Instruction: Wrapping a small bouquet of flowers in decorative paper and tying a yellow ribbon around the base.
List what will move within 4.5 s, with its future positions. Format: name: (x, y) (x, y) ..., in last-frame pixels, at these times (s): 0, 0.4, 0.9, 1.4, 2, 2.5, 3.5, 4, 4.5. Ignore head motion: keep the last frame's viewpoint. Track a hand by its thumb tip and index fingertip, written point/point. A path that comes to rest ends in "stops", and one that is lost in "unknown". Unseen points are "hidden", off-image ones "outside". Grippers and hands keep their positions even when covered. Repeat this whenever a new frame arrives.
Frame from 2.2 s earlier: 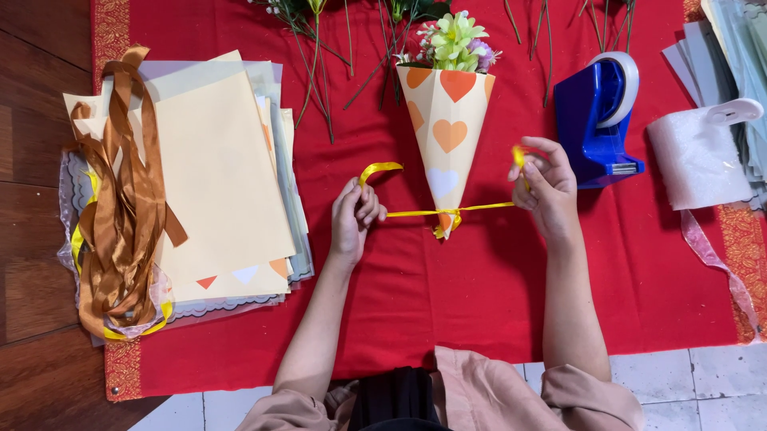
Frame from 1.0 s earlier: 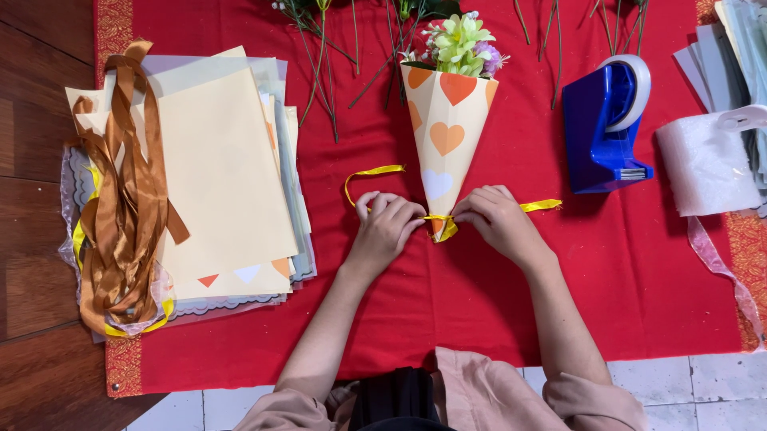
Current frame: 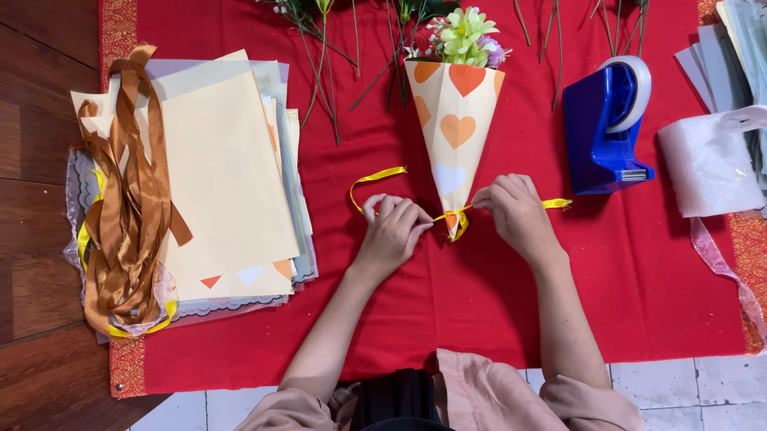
left hand: (430, 224)/(425, 220) (436, 226)/(430, 222) (438, 229)/(431, 226) (429, 228)/(425, 223) (445, 225)/(442, 210) (454, 221)/(449, 220) (449, 220)/(449, 214) (449, 219)/(449, 213) (440, 233)/(437, 232)
right hand: (476, 197)/(478, 202) (493, 179)/(488, 190) (508, 171)/(503, 184) (501, 174)/(501, 185) (480, 204)/(491, 195) (484, 190)/(486, 198) (484, 204)/(487, 207) (486, 209)/(476, 213) (485, 209)/(470, 215)

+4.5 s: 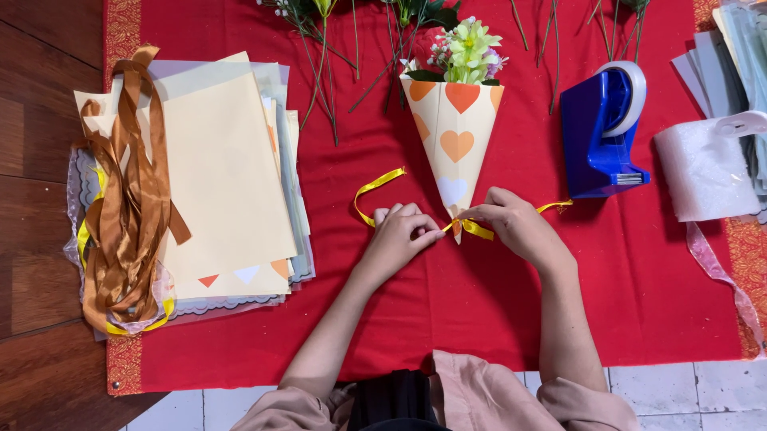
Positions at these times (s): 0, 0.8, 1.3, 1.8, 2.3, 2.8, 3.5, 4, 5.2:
yellow ribbon: (459, 221) (454, 227) (451, 223) (451, 217) (451, 218) (444, 221) (447, 219) (444, 214) (440, 224)
left hand: (439, 236)/(435, 235) (432, 257)/(433, 254) (443, 220)/(447, 214) (436, 206)/(440, 198) (440, 217)/(458, 204) (463, 239)/(461, 223) (446, 216)/(456, 217) (439, 210)/(431, 210) (452, 224)/(438, 224)
right hand: (483, 213)/(469, 218) (482, 215)/(463, 223) (479, 218)/(471, 227) (469, 220)/(470, 209) (454, 228)/(455, 217) (443, 220)/(445, 218) (462, 214)/(457, 215) (464, 208)/(458, 218) (453, 229)/(454, 223)

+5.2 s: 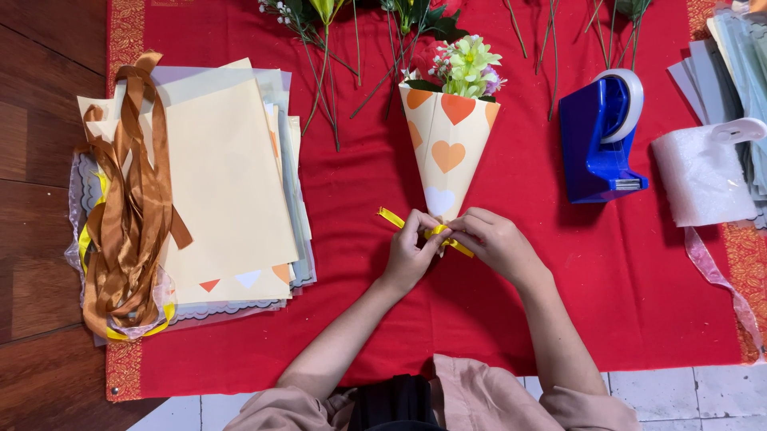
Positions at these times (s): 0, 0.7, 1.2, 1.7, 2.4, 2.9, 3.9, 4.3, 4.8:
flower bouquet in heart-patterned paper cone: (448, 140) (448, 140) (448, 140) (448, 140) (454, 121) (445, 132) stops
yellow ribbon: (440, 231) (444, 226) (446, 222) (441, 231) (445, 218) (430, 216) (425, 222) stops
left hand: (452, 231)/(438, 231) (452, 229)/(441, 228) (451, 227)/(439, 228) (442, 222)/(433, 224) (417, 210)/(400, 222) (422, 207)/(404, 218) (402, 197)/(391, 208) (409, 203)/(400, 204) (425, 232)/(415, 215)
right hand: (453, 236)/(454, 230) (459, 225)/(461, 229) (454, 226)/(461, 232) (448, 229)/(447, 217) (487, 206)/(490, 208) (455, 237)/(465, 192) (430, 237)/(428, 234) (451, 218)/(454, 218) (429, 241)/(442, 226)

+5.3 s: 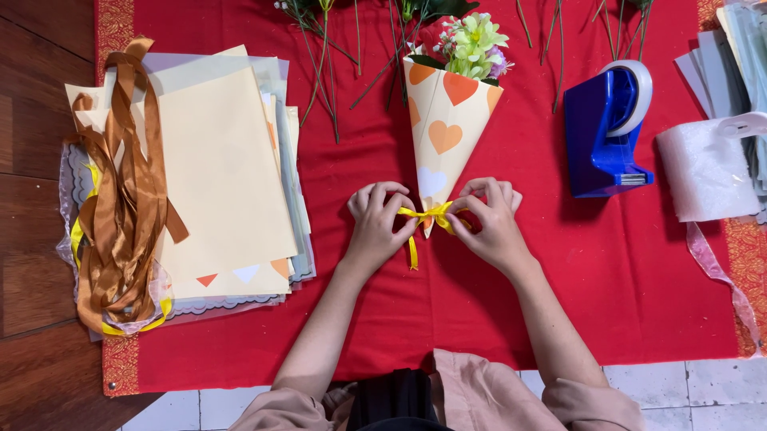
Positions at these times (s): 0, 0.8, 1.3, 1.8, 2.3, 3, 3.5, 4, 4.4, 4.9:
flower bouquet in heart-patterned paper cone: (448, 122) (448, 122) (457, 120) stops
yellow ribbon: (429, 215) (437, 216) (448, 218) (452, 220) (455, 217) (442, 214) stops
left hand: (416, 219)/(411, 210) (418, 226)/(421, 191) (423, 225)/(435, 202) (443, 222)/(446, 219) (447, 223)/(449, 218) (444, 227)/(441, 210) (441, 228)/(436, 213) (443, 227)/(440, 208) stops
right hand: (450, 216)/(455, 211) (451, 209)/(454, 208) (459, 205)/(460, 205) (475, 198)/(463, 194) (491, 213)/(466, 222) (487, 245)/(454, 234) (490, 232)/(470, 228) (458, 244)/(447, 247) (483, 213)/(477, 213) (475, 203)/(492, 180)

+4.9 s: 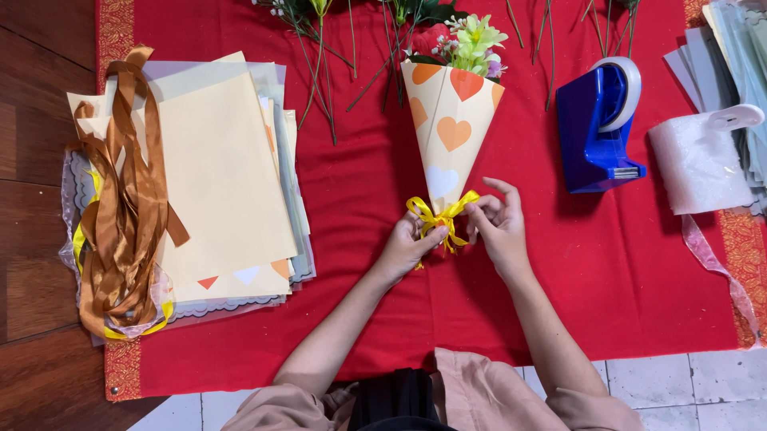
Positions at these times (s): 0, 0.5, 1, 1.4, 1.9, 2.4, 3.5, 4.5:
piece of clear tape: hidden hidden hidden hidden hidden hidden (620, 192) (543, 215)
left hand: (444, 231)/(438, 206) (448, 231)/(442, 211) (450, 240)/(445, 215) (446, 233)/(447, 220) (440, 219)/(442, 220) stops
right hand: (471, 204)/(487, 181) (490, 197)/(509, 178) (446, 224)/(448, 216) (444, 212)/(451, 211) (531, 172)/(521, 162) (614, 155)/(618, 162) (616, 181)/(623, 195) (549, 223)/(545, 211)

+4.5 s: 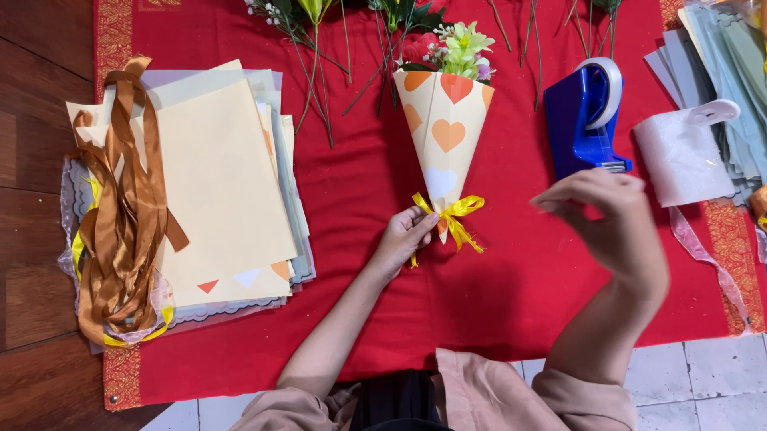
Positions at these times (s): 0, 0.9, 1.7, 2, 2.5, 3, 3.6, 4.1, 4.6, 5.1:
piece of clear tape: (536, 207) (443, 221) hidden hidden hidden hidden hidden hidden hidden hidden
left hand: (434, 217)/(435, 220) (436, 217)/(436, 221) (438, 214)/(438, 219) (436, 220)/(441, 221) (446, 230)/(444, 221) (446, 233)/(443, 217) (446, 232)/(443, 215) (446, 231)/(446, 241) (448, 237)/(450, 256) (446, 235)/(447, 259)
right hand: (542, 215)/(537, 203) (445, 215)/(446, 214) (444, 225)/(449, 217) (446, 215)/(448, 208) (442, 215)/(441, 213) (483, 197)/(483, 175) (472, 227)/(476, 195) (476, 230)/(465, 224) (453, 224)/(452, 238) (459, 231)/(452, 230)

